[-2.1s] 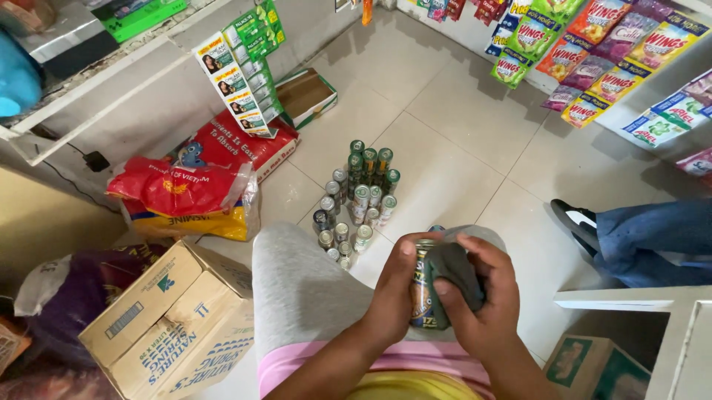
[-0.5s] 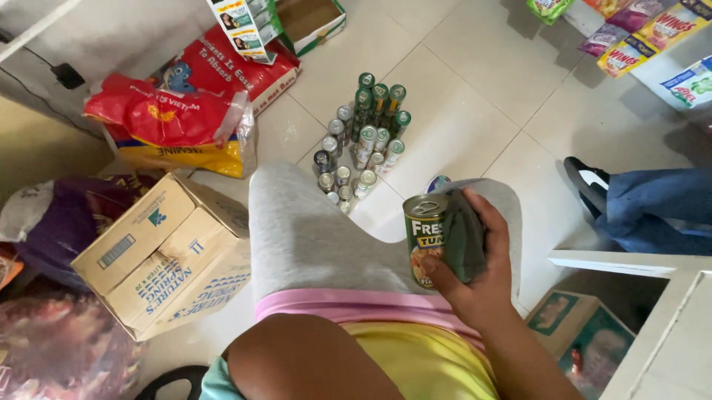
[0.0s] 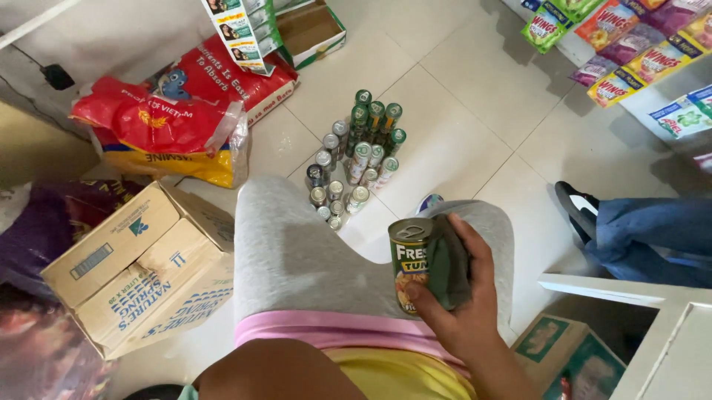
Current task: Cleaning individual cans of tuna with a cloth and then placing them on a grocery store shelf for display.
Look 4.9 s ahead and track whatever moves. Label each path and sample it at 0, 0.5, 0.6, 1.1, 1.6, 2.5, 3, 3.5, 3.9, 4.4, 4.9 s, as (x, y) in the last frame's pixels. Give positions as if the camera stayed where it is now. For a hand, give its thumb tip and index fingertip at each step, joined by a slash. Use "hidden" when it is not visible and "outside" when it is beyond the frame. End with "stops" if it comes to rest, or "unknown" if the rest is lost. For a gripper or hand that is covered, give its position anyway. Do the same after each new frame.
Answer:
green Fresca tuna can: (412, 267) (415, 263) (416, 257) (459, 254) (410, 229) (444, 279) (432, 276) (435, 266) (414, 250) (414, 244) (434, 276)
dark grey and blue cloth: (448, 262) (451, 260) (453, 254) (501, 256) (449, 254) (476, 254) (462, 249) (466, 270) (433, 303) (438, 299) (467, 267)
right hand: (409, 289)/(455, 224) (414, 286)/(459, 224) (416, 284)/(461, 220) (456, 283)/(519, 214) (426, 296)/(453, 222) (448, 267)/(482, 230) (456, 279)/(469, 210) (442, 286)/(456, 234) (417, 322)/(431, 270) (422, 317)/(437, 266) (454, 280)/(468, 235)

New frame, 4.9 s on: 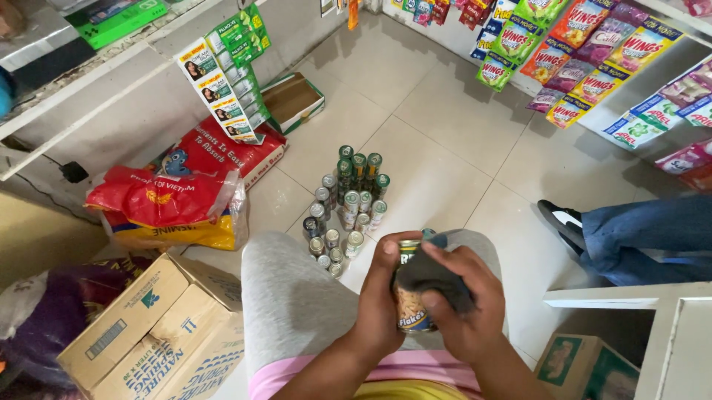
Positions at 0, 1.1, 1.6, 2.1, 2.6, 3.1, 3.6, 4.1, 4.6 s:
green Fresca tuna can: (414, 291) (424, 295) (421, 293) (418, 281) (401, 271) (401, 271) (415, 296) (423, 303) (405, 273)
dark grey and blue cloth: (436, 277) (444, 268) (439, 284) (433, 290) (423, 315) (427, 304) (440, 291) (446, 284) (428, 319)
left hand: (384, 243)/(417, 237) (391, 245)/(432, 242) (391, 245)/(431, 241) (390, 246)/(416, 238) (366, 238)/(399, 232) (367, 237)/(398, 231) (395, 247)/(422, 246) (402, 250)/(424, 248) (367, 235)/(417, 234)
right hand: (427, 290)/(433, 248) (428, 287)/(432, 245) (421, 306)/(423, 261) (414, 308)/(419, 262) (410, 337)/(416, 286) (415, 322)/(422, 271) (433, 299)/(443, 255) (426, 306)/(437, 257) (413, 345)/(411, 298)

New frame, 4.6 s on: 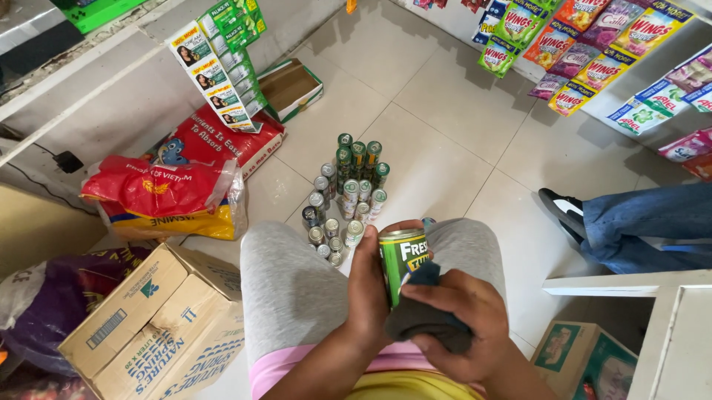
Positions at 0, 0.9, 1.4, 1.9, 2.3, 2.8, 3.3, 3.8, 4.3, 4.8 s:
green Fresca tuna can: (404, 267) (405, 272) (396, 266) (424, 293) (403, 269) (411, 268) (401, 263) (437, 310) (403, 272) (422, 283)
dark grey and blue cloth: (427, 314) (427, 328) (426, 317) (450, 287) (422, 314) (434, 300) (416, 312) (468, 274) (422, 319) (447, 256)
left hand: (365, 228)/(416, 227) (369, 224)/(419, 230) (359, 224)/(406, 221) (411, 244)/(434, 240) (376, 229)/(405, 236) (376, 234)/(428, 228) (363, 222)/(406, 223) (429, 261)/(438, 253) (362, 222)/(420, 226) (402, 245)/(425, 226)
right hand: (412, 340)/(410, 293) (418, 361)/(412, 304) (418, 340)/(420, 289) (430, 308)/(442, 261) (412, 326)/(417, 277) (416, 316)/(422, 272) (402, 330)/(414, 287) (449, 293)/(468, 255) (405, 340)/(415, 301) (431, 270)/(448, 238)

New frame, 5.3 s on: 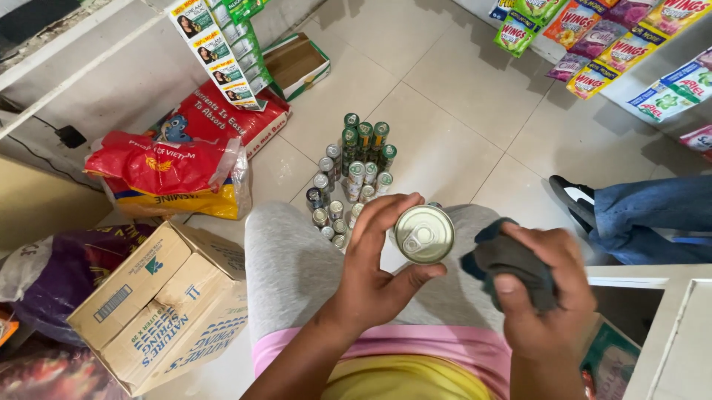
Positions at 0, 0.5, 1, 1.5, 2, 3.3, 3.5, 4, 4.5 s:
green Fresca tuna can: (424, 234) (430, 257) (426, 256) (423, 260) (427, 257) (416, 254) (419, 255) (434, 249) (426, 258)
dark grey and blue cloth: (510, 264) (517, 278) (468, 290) (465, 291) (452, 327) (461, 290) (461, 305) (455, 305) (469, 289)
left hand: (446, 273)/(412, 196) (450, 283)/(429, 216) (451, 262)/(427, 219) (445, 273)/(430, 228) (436, 263)/(430, 231) (434, 253)/(415, 222) (435, 251)/(418, 222) (443, 271)/(443, 239) (444, 268)/(431, 229)
right hand: (491, 277)/(510, 229) (497, 275)/(528, 248) (441, 276)/(454, 255) (433, 279)/(445, 259) (417, 303)/(423, 287) (437, 270)/(450, 251) (431, 291)/(441, 266) (427, 274)/(441, 255) (436, 272)/(453, 258)

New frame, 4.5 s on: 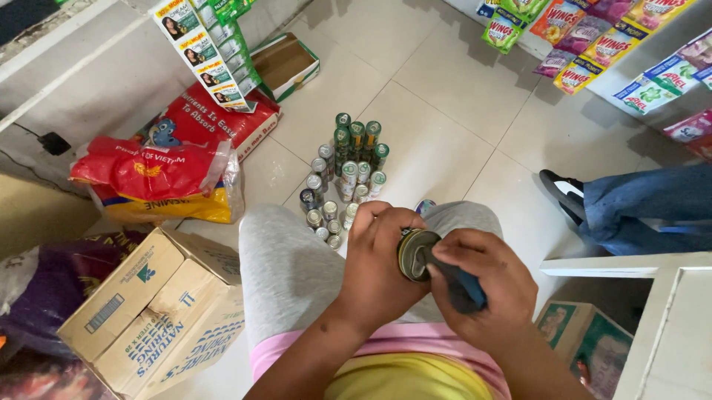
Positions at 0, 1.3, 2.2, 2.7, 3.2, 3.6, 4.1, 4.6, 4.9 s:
dark grey and blue cloth: (458, 283) (452, 283) (463, 296) (463, 292) (461, 303) (462, 300) (464, 279) (464, 290) (466, 287)
left hand: (434, 263)/(419, 225) (431, 261)/(413, 225) (437, 264)/(424, 229) (435, 257)/(424, 225) (433, 258)/(425, 230) (436, 263)/(425, 230) (441, 271)/(424, 232) stops

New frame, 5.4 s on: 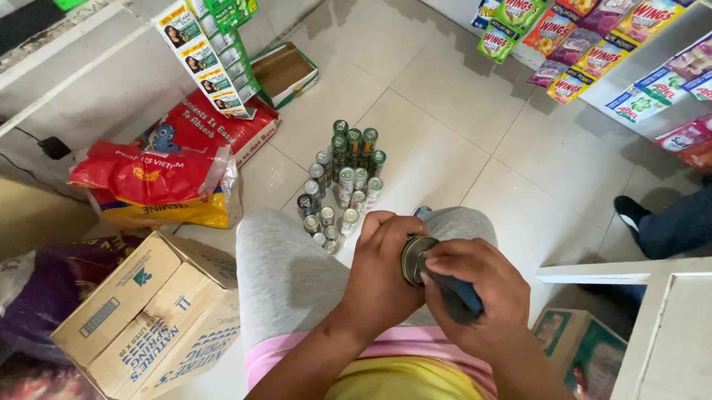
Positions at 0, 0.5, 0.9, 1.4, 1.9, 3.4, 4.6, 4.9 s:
dark grey and blue cloth: (455, 294) (455, 297) (456, 298) (470, 293) (461, 295) (458, 314) (452, 315) (460, 309)
right hand: (424, 274)/(441, 259) (421, 278)/(436, 262) (423, 280)/(442, 263) (440, 274)/(457, 256) (428, 278)/(444, 259) (418, 292)/(433, 279) (416, 291)/(430, 273) (430, 295)/(441, 277)

